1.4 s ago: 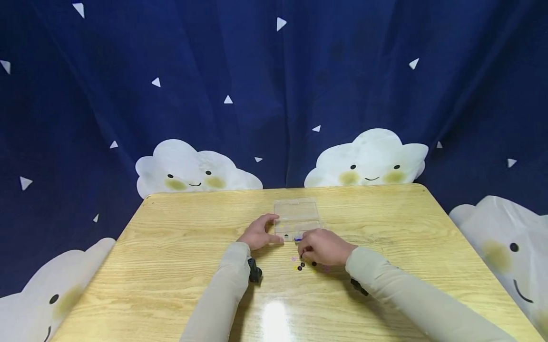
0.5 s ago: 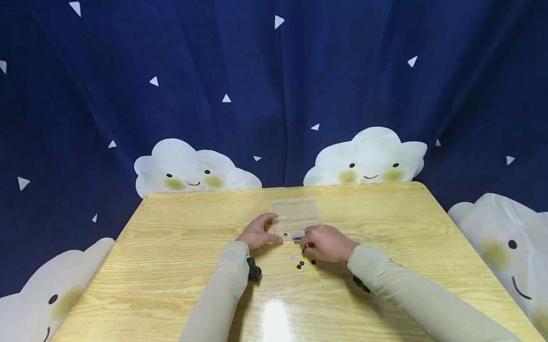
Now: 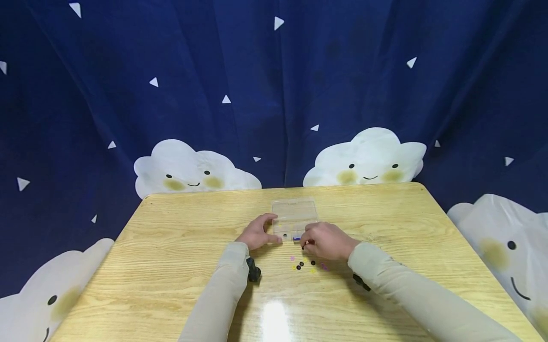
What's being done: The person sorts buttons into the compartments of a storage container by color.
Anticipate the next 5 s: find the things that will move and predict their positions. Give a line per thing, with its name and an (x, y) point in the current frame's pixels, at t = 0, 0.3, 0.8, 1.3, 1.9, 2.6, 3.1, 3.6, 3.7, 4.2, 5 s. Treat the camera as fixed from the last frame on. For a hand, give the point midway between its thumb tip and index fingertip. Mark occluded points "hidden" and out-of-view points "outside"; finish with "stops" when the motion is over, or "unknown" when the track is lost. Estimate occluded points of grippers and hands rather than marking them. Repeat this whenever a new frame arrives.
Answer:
black button: (303, 248) (303, 243) (300, 236) (297, 230) (297, 228) (295, 228) (292, 228) (288, 229) stops
right hand: (305, 246) (305, 242) (302, 234) (300, 229) (299, 227) (298, 227) (295, 227) (291, 228) stops

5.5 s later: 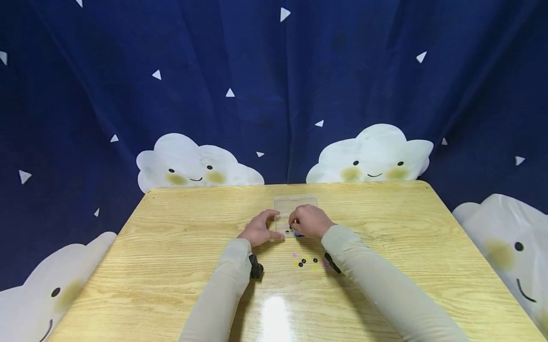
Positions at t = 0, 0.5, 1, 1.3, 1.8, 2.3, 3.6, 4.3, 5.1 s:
right hand: (293, 226) (292, 225) (297, 225) (305, 224) (310, 228) (323, 229) (325, 257) (317, 258) (316, 259)

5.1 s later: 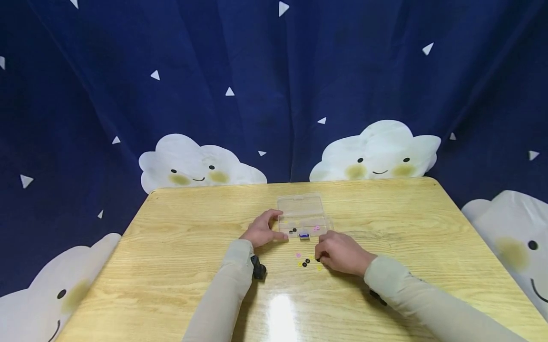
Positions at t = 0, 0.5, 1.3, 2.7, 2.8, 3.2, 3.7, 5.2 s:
black button: (319, 260) (319, 261) (319, 261) (317, 255) (317, 254) (318, 252) (317, 249) (308, 234)
right hand: (320, 259) (323, 259) (322, 259) (320, 254) (321, 253) (321, 250) (320, 248) (311, 233)

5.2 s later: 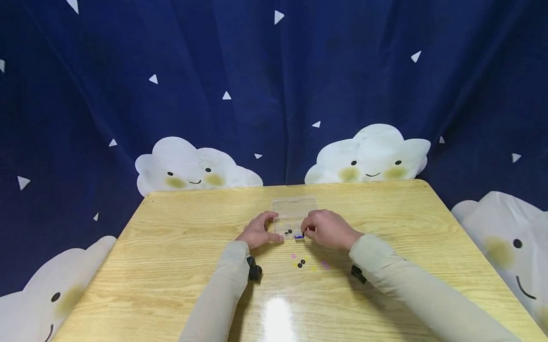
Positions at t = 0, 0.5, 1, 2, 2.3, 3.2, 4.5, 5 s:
black button: (303, 235) (298, 229) (295, 226) (295, 224) (293, 227) stops
right hand: (306, 233) (301, 227) (297, 225) (298, 222) (296, 225) stops

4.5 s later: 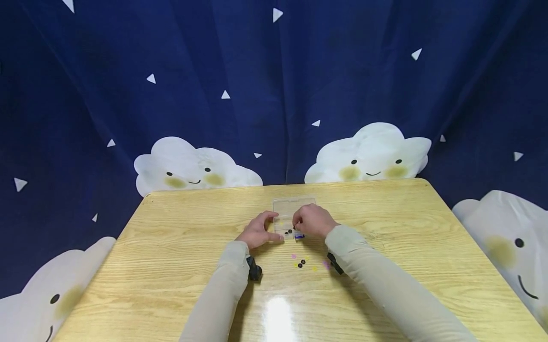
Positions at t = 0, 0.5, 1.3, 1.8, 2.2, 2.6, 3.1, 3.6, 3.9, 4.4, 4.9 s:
right hand: (298, 227) (299, 227) (309, 225) (321, 225) (323, 229) (316, 238) (315, 249) (309, 254) (310, 255) stops

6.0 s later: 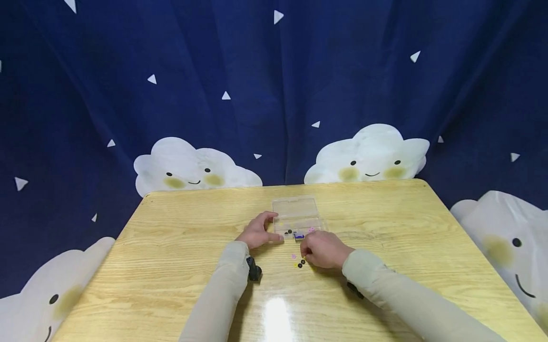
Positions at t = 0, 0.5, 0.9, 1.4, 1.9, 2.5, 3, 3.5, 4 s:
yellow button: (304, 257) (304, 251) (307, 241) (308, 239) (305, 231) (305, 225) (303, 220) (297, 216) (298, 216)
right hand: (310, 257) (310, 252) (311, 241) (312, 237) (308, 231) (309, 224) (308, 220) (301, 215) (303, 216)

